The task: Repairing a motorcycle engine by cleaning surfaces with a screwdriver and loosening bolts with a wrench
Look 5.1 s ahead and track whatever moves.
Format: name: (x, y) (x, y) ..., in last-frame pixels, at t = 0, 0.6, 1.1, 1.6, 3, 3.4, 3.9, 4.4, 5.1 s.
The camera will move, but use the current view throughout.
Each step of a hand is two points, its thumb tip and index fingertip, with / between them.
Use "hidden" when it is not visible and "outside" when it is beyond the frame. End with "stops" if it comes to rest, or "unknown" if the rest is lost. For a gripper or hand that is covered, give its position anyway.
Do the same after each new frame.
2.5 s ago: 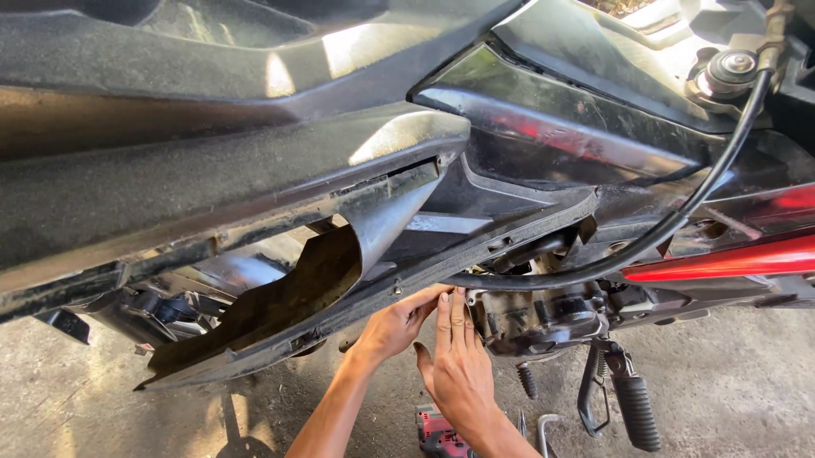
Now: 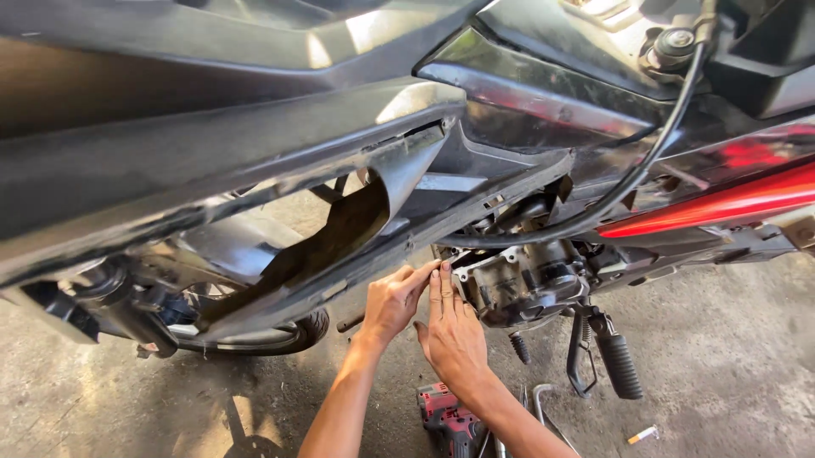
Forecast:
scraper knife with long brown handle: (395, 302) (388, 297) (389, 295) (401, 291) hidden (411, 304) (416, 301) (398, 302) (407, 300)
left hand: (429, 280)/(437, 261) (417, 281)/(434, 263) (421, 286)/(433, 263) (406, 293)/(433, 271) (420, 278)/(403, 260) (433, 281)/(426, 278) (435, 293)/(442, 271) (430, 286)/(442, 269) (438, 281)/(449, 267)

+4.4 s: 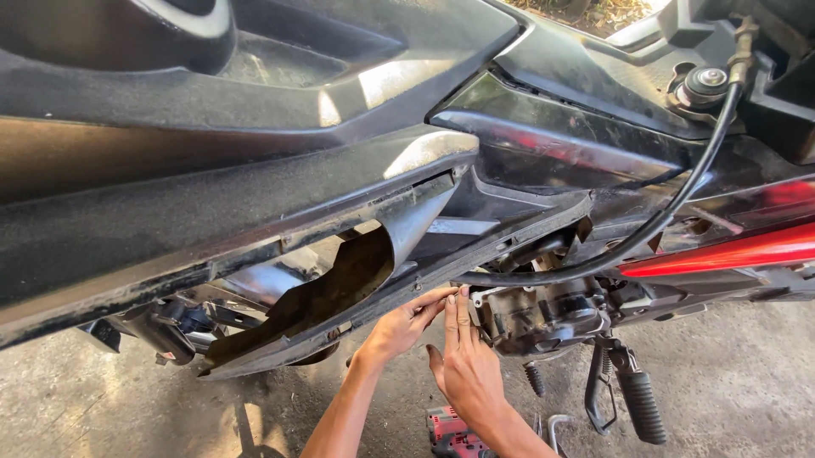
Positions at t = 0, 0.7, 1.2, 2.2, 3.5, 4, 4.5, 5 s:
scraper knife with long brown handle: (407, 321) (416, 319) (414, 323) (482, 371) (495, 357) (505, 355) stops
left hand: (441, 307)/(454, 290) (449, 303)/(461, 289) (443, 309)/(451, 289) (468, 332)/(462, 307) (475, 320)/(466, 297) (482, 318)/(470, 298) stops
right hand: (430, 347)/(453, 299) (433, 349)/(456, 297) (430, 350)/(452, 299) (488, 375)/(465, 336) (506, 350)/(477, 318) (511, 348)/(483, 317) stops

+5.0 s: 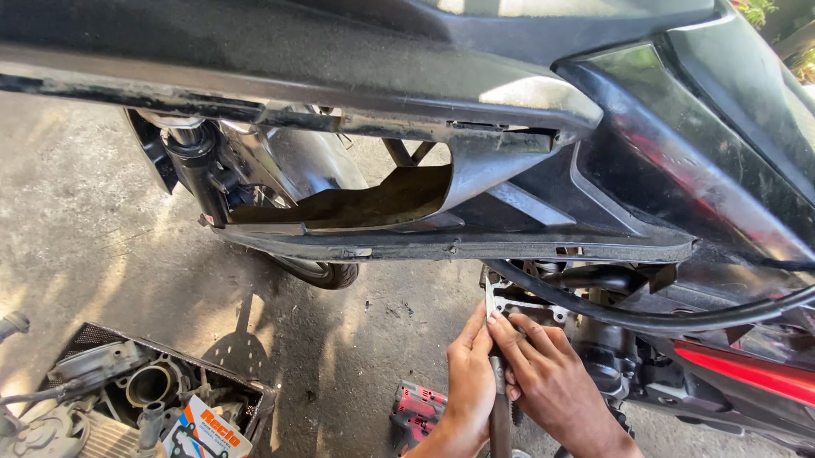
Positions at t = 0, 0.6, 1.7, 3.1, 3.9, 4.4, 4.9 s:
scraper knife with long brown handle: (497, 366) (498, 368) (506, 370) (506, 366) (512, 373) (515, 373) (518, 377)
right hand: (514, 366)/(493, 322) (517, 364)/(495, 316) (523, 374)/(500, 321) (532, 379)/(506, 320) stops

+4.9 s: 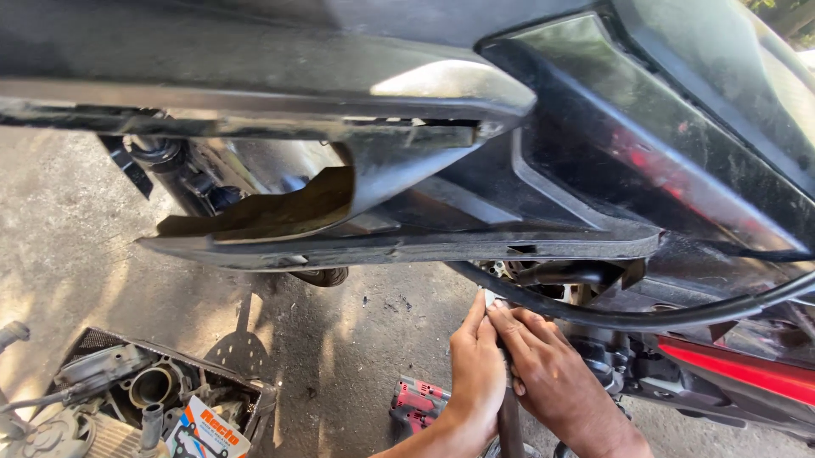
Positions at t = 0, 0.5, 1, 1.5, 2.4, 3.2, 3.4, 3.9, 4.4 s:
scraper knife with long brown handle: (506, 374) (498, 373) (415, 382) (385, 377) (429, 280) (432, 306) (414, 308) (461, 329) (401, 342)
left hand: (488, 319)/(484, 293) (495, 313)/(501, 294) (406, 338)/(406, 308) (383, 337)/(394, 305) (459, 277)/(469, 271) (464, 314)/(461, 320) (469, 295)/(462, 304) (491, 311)/(479, 328) (427, 320)/(425, 335)
right hand: (515, 372)/(492, 314) (511, 371)/(492, 312) (458, 367)/(464, 323) (443, 354)/(445, 314) (510, 330)/(512, 319) (529, 343)/(537, 332) (544, 351)/(553, 340) (554, 372)/(560, 358) (491, 337)/(531, 308)

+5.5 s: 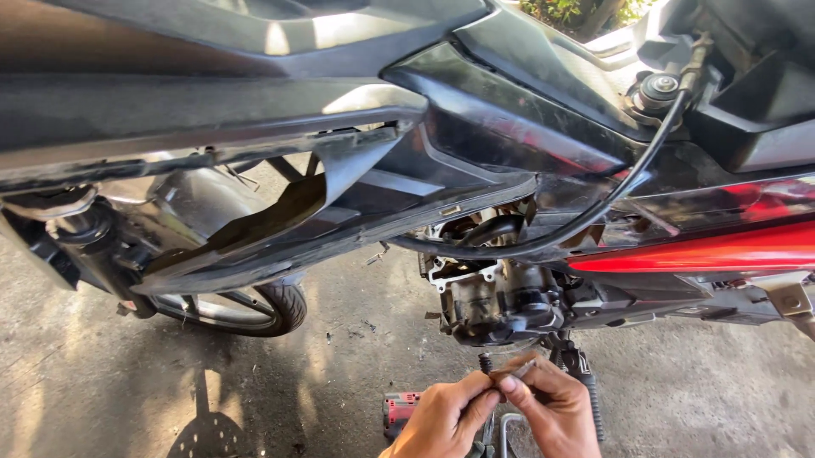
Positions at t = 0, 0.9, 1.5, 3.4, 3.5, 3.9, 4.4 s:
scraper knife with long brown handle: (458, 407) (375, 366) (376, 292) (375, 367) (373, 355) (404, 342) (439, 338)
left hand: (498, 394)/(514, 370) (401, 359)/(410, 318) (413, 271)/(415, 278) (394, 365)/(404, 364) (393, 344)/(404, 337) (417, 309)/(420, 271) (439, 264)/(447, 258)
right hand: (504, 380)/(495, 373) (475, 312)/(455, 319) (472, 303)/(476, 290) unknown

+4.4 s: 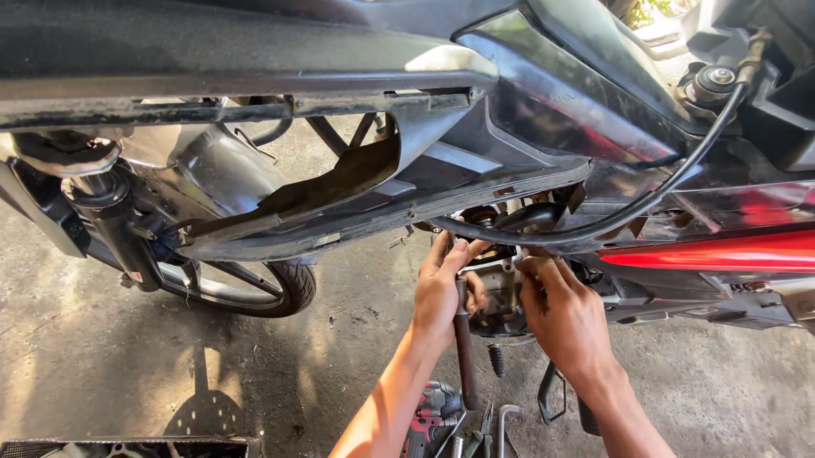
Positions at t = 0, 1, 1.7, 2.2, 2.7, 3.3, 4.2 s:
scraper knife with long brown handle: (461, 318) (446, 343) (450, 343) (428, 327) (416, 303) (417, 298) (411, 327)
left hand: (466, 244)/(472, 240) (452, 291)/(457, 268) (466, 295)/(477, 272) (445, 290)/(453, 261) (437, 286)/(452, 266) (425, 294)/(437, 274) (424, 301)/(427, 276)
right hand: (523, 279)/(522, 266) (506, 226)/(497, 239) (505, 239)/(499, 236) (503, 422)/(483, 400) (515, 257)/(513, 266) (515, 248)/(507, 265) (509, 243)/(499, 256)

